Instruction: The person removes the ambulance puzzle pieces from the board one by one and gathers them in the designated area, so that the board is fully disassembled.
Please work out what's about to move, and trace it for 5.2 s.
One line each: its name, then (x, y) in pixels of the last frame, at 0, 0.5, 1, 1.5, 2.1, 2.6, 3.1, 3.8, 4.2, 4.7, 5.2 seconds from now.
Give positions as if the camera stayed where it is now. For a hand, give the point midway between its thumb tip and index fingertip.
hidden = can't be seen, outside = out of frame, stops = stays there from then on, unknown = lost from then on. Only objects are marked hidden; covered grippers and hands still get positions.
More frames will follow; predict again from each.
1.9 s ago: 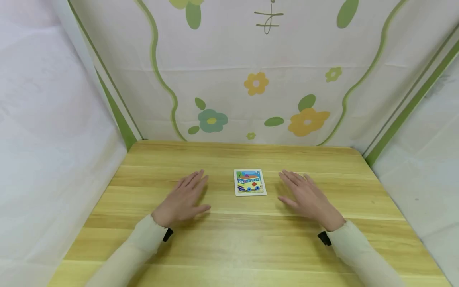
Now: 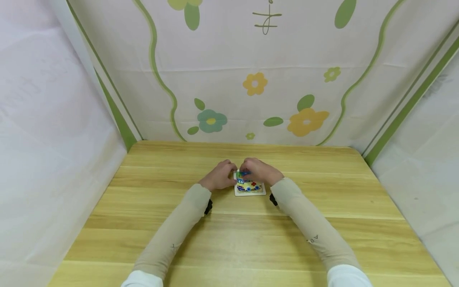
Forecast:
green tree corner puzzle piece: (240, 175) (240, 175) (240, 175) (240, 175) (240, 175) (240, 174) (260, 169) (275, 172) (275, 173) (275, 173) hidden
right hand: (242, 179) (241, 178) (241, 178) (242, 177) (242, 175) (242, 171) (262, 165) (279, 169) (278, 170) (273, 169) (256, 174)

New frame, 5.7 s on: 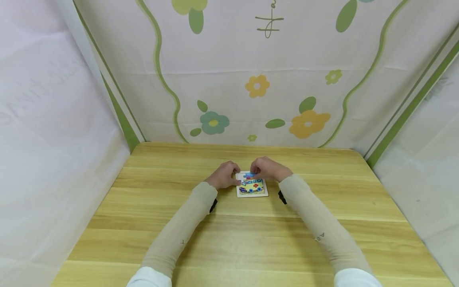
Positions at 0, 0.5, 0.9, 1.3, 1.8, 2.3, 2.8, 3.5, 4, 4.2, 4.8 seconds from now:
blue sky puzzle piece with red siren: (250, 176) (250, 176) (250, 176) (251, 176) (250, 175) (249, 175) (249, 175) (265, 169) (287, 172) (293, 172) (295, 174)
right hand: (253, 178) (253, 178) (253, 178) (254, 178) (255, 177) (254, 174) (253, 173) (268, 168) (291, 169) (297, 170) (299, 172)

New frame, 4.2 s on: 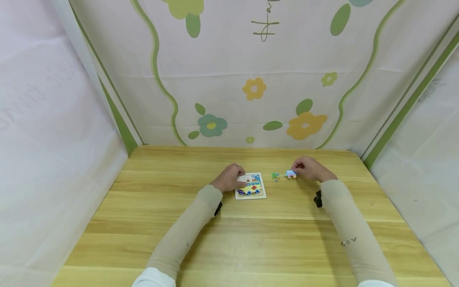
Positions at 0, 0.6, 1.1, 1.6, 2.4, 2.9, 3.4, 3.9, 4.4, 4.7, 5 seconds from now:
right hand: (295, 172) (296, 174) (288, 173) (262, 178) (258, 180) (258, 181) (258, 181) (259, 181) (259, 178) (258, 175) (258, 174)

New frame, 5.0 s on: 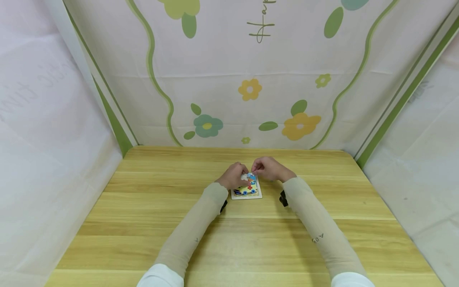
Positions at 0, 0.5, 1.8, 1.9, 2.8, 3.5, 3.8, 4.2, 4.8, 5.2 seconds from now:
blue sky corner puzzle piece: (252, 177) (265, 172) (303, 176) (303, 175) hidden (302, 177) stops
ambulance windshield puzzle piece: hidden hidden hidden hidden hidden (238, 185) (238, 184) (238, 185) (239, 185) (247, 180)
left hand: (249, 180) (250, 179) (250, 179) (250, 180) (250, 181) (236, 188) stops
right hand: (254, 174) (267, 168) (307, 173) (306, 173) (277, 176) (241, 185) (240, 188) (240, 187) (240, 185) (248, 178)

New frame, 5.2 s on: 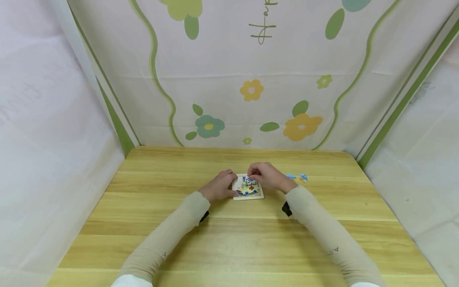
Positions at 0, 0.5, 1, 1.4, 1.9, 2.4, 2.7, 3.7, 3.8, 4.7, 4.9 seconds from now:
ambulance windshield puzzle piece: (248, 180) (269, 176) (277, 185) (276, 186) stops
right hand: (249, 178) (272, 176) (282, 183) (280, 185) (278, 182) (259, 181) (249, 185) (249, 184) (249, 183) (247, 180) (250, 178)

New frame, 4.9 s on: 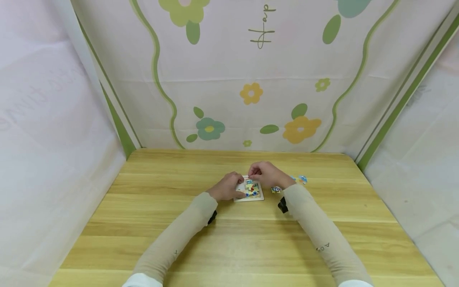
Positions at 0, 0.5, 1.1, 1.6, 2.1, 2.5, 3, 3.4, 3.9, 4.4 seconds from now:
yellow ambulance side-window puzzle piece: (250, 184) (268, 180) (294, 187) (293, 189) stops
red cross puzzle piece: (255, 189) (255, 189) (255, 189) (255, 189) (255, 189) (255, 189) (255, 188) (254, 187) (254, 186) (267, 183)
left hand: (245, 190) (245, 190) (245, 190) (245, 190) (246, 190) (251, 188) stops
right hand: (250, 179) (270, 175) (295, 182) (294, 184) (288, 182) (263, 186) (258, 188) (258, 186) (258, 183) (271, 180)

